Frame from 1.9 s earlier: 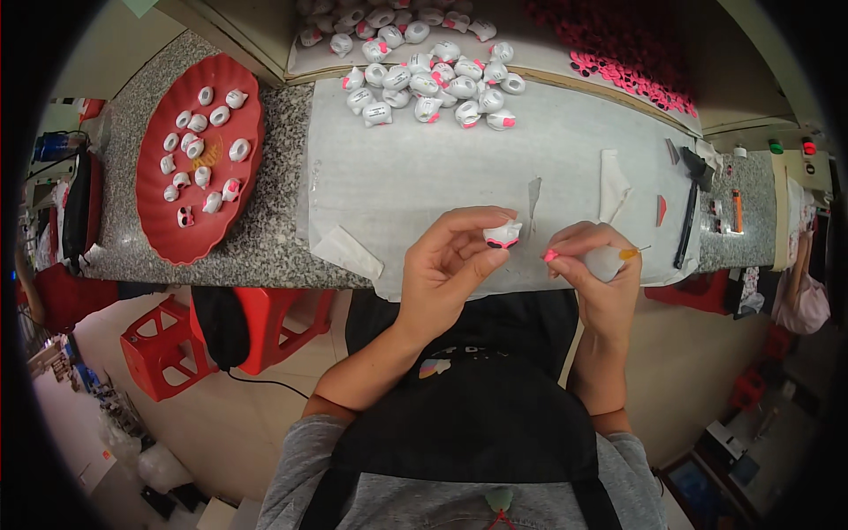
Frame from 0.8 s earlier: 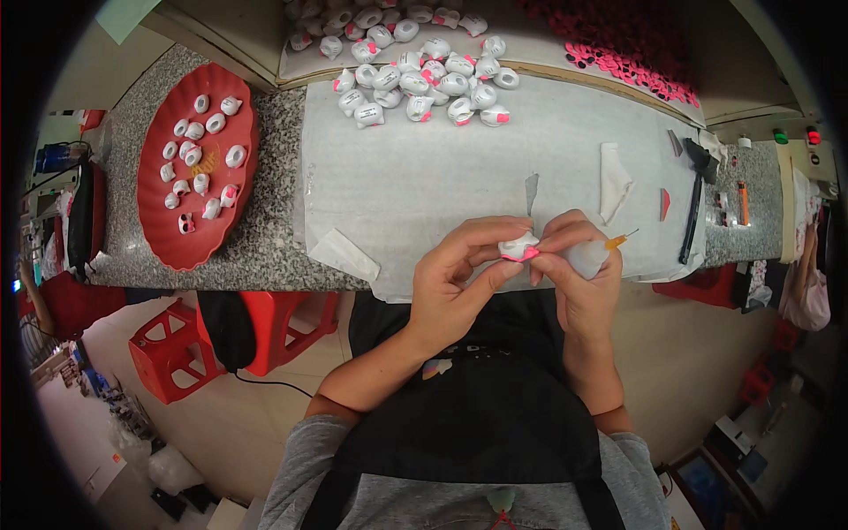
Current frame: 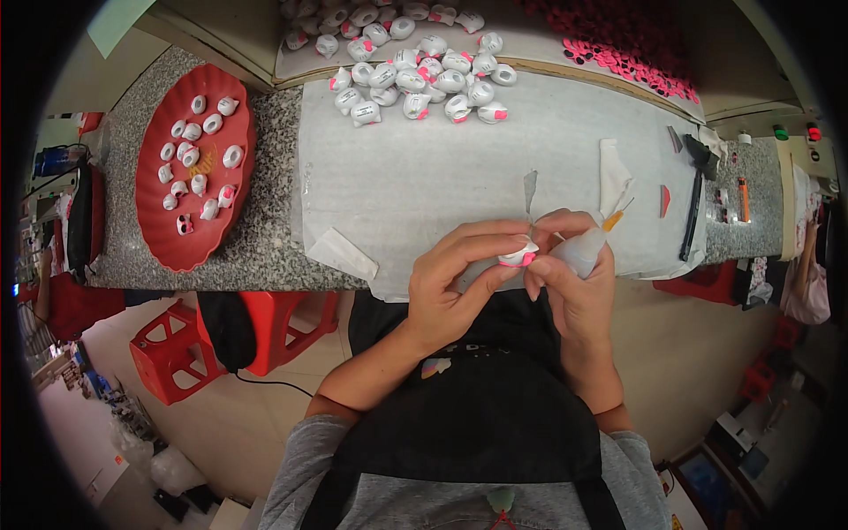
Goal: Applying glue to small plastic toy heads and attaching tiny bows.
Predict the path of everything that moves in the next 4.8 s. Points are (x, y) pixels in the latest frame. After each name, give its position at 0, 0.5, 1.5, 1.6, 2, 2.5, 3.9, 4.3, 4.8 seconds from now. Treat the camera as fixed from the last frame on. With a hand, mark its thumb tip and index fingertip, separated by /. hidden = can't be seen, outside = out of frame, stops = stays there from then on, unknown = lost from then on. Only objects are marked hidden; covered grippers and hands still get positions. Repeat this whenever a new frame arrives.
white toy cat head with sunglasses: (518, 254) (524, 263) (521, 266) (525, 266) (516, 260) (511, 241) (517, 259) (500, 243) (494, 231)
tiny pink bow: (527, 258) (530, 269) (531, 270) (531, 272) (527, 260) (510, 235) (515, 253) (495, 237) (489, 229)
glue bottle with orange nozzle: (582, 250) (576, 250) (590, 262) (587, 260) (582, 257) (565, 271) (559, 270) (625, 232) (551, 276)
folded white tissue: (613, 176) (613, 176) (613, 176) (613, 176) (613, 176) (613, 176) (613, 176) (613, 176) (513, 218)
left hand: (508, 270)/(518, 243) (512, 274)/(524, 252) (510, 280)/(519, 256) (514, 280)/(523, 262) (515, 279)/(516, 246) (515, 264)/(515, 218) (501, 253)/(515, 233) (478, 234)/(496, 222) (491, 239)/(497, 221)
right hand: (535, 262)/(546, 235) (541, 270)/(540, 248) (534, 272)/(554, 251) (540, 272)/(556, 243) (535, 265)/(547, 231) (522, 267)/(538, 229) (516, 273)/(527, 242) (593, 219)/(610, 189) (521, 250)/(526, 237)

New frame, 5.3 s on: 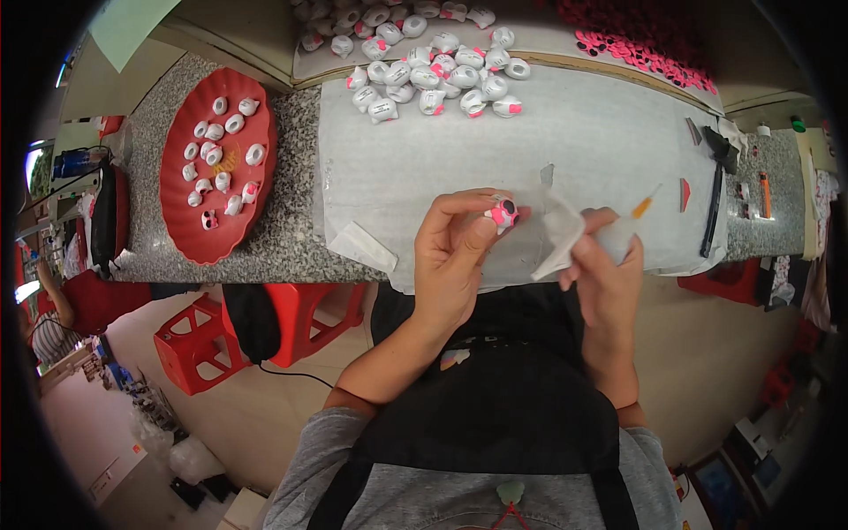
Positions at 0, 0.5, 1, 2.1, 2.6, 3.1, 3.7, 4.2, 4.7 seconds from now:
white toy cat head with sunglasses: (502, 212) (511, 215) (508, 210) (213, 156) stops
glue bottle with orange nozzle: (615, 238) (604, 257) (595, 239) (626, 242) (578, 227) (655, 234) (597, 317) stops
folded white tissue: (559, 231) (545, 234) (532, 231) (616, 173) stops
plain white toy cat head: (494, 87) (494, 87) (494, 87) hidden hidden (486, 196) (498, 221) (501, 224) (501, 227)
left hand: (488, 223)/(486, 207) (502, 224)/(503, 208) (493, 222)/(494, 204) (487, 109)/(489, 72) (456, 96)/(477, 72) (480, 219)/(489, 191) (499, 247)/(490, 194) stops
right hand: (576, 234)/(578, 232) (562, 242)/(563, 235) (555, 232)/(557, 231) (604, 241)/(631, 202) (565, 245)/(580, 207) (648, 257)/(665, 223) (556, 342)/(622, 310) stops

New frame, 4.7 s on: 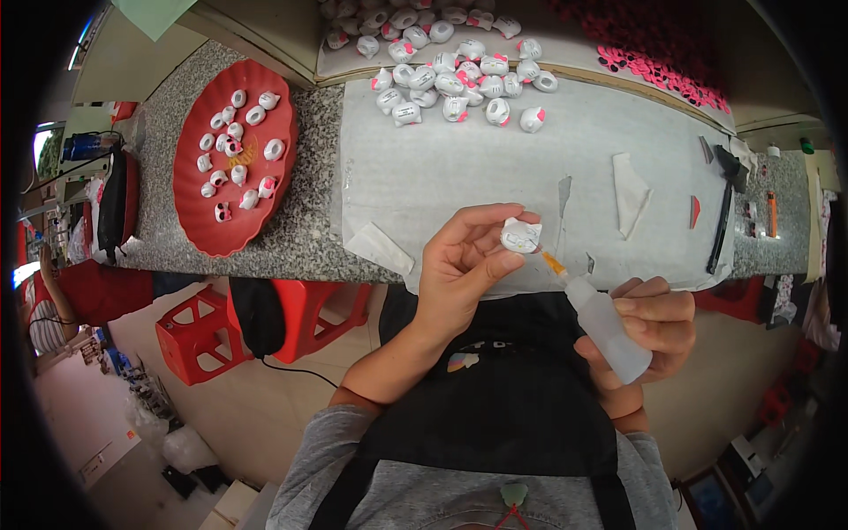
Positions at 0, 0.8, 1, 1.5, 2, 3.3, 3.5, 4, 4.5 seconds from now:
glue bottle with orange nozzle: (607, 329) (601, 332) (605, 324) (658, 219) (634, 68) (598, 215) (601, 219) (594, 248) (588, 253)
plain white toy cat head: (521, 236) (521, 237) (522, 233) (460, 189) (477, 201) (517, 222) (517, 231) stops
tiny pink sunglasses: hidden hidden hidden hidden hidden (541, 208) (547, 218) (532, 251) (525, 246)
left hand: (521, 259)/(513, 208) (523, 261)/(521, 215) (524, 258)/(517, 206) (463, 210)/(449, 167) (481, 221)/(467, 177) (518, 246)/(509, 196) (521, 256)/(510, 205) (515, 251)/(522, 221) (517, 256)/(517, 217)
right hand: (567, 350)/(631, 327) (560, 352)/(622, 327) (566, 345)/(629, 320) (638, 215)/(667, 206) (620, 69)/(629, 60) (555, 215)/(564, 203) (555, 224)/(565, 211) (547, 257)/(556, 246) (541, 254)/(562, 224)

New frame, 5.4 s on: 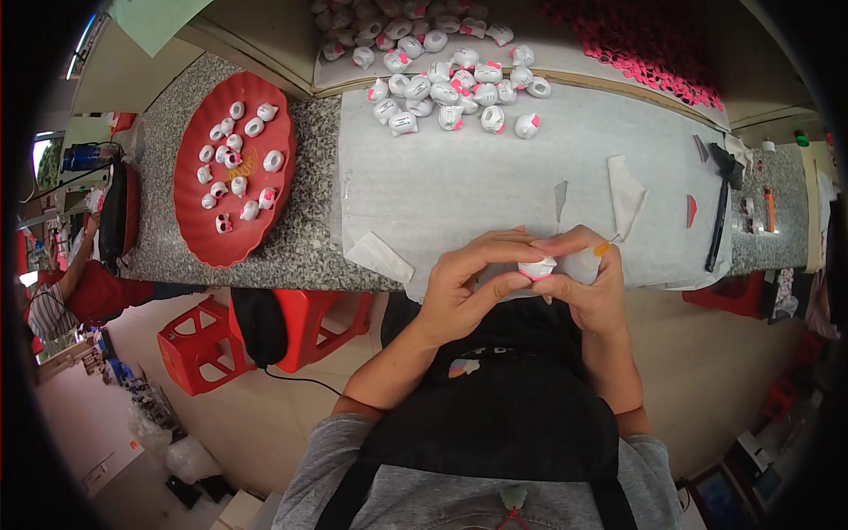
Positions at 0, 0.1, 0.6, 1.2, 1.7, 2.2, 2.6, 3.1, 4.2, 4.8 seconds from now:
glue bottle with orange nozzle: (582, 265) (579, 267) (578, 269) (585, 253) (661, 216) (669, 252) (623, 312) (602, 323) stops
plain white toy cat head: (537, 266) (535, 264) (533, 263) (432, 221) (258, 179) stops
tiny pink sunglasses: (534, 277) (532, 275) (532, 274) (432, 233) (341, 203) (265, 180) stops
white toy cat head with pink bow: (527, 126) (527, 126) (527, 126) (527, 126) (527, 126) (513, 198) (514, 231) hidden (523, 242) (521, 237)
left hand: (525, 281)/(536, 257) (523, 279)/(533, 252) (525, 284)/(530, 251) (425, 240)/(414, 216) (508, 139)/(518, 112) (508, 207)/(515, 185) (513, 251)/(505, 204) unknown
right hand: (535, 288)/(542, 252) (534, 285)/(541, 249) (539, 278)/(537, 249) (552, 259)/(550, 216) (648, 218)/(664, 186) (660, 267)/(670, 232) (584, 332)/(646, 297) (560, 342)/(622, 315) (563, 346)/(623, 319) (558, 340)/(617, 315)

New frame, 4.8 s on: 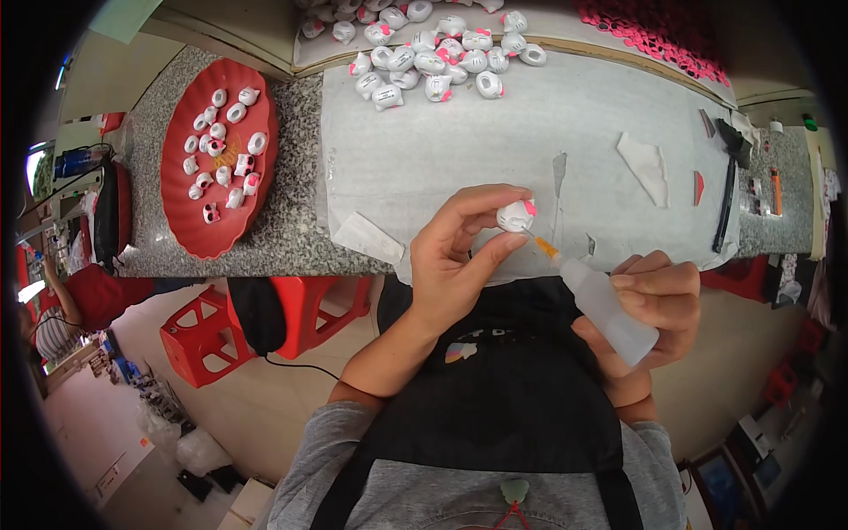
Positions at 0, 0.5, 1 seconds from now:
glue bottle with orange nozzle: (608, 310) (650, 131) (619, 29)
white toy cat head with pink bow: (517, 215) (416, 174) (452, 191)
left hand: (517, 241)/(511, 193) (429, 199)/(403, 155) (459, 217)/(439, 172)
right hand: (558, 328)/(623, 303) (629, 138)/(643, 116) (617, 35)/(619, 17)

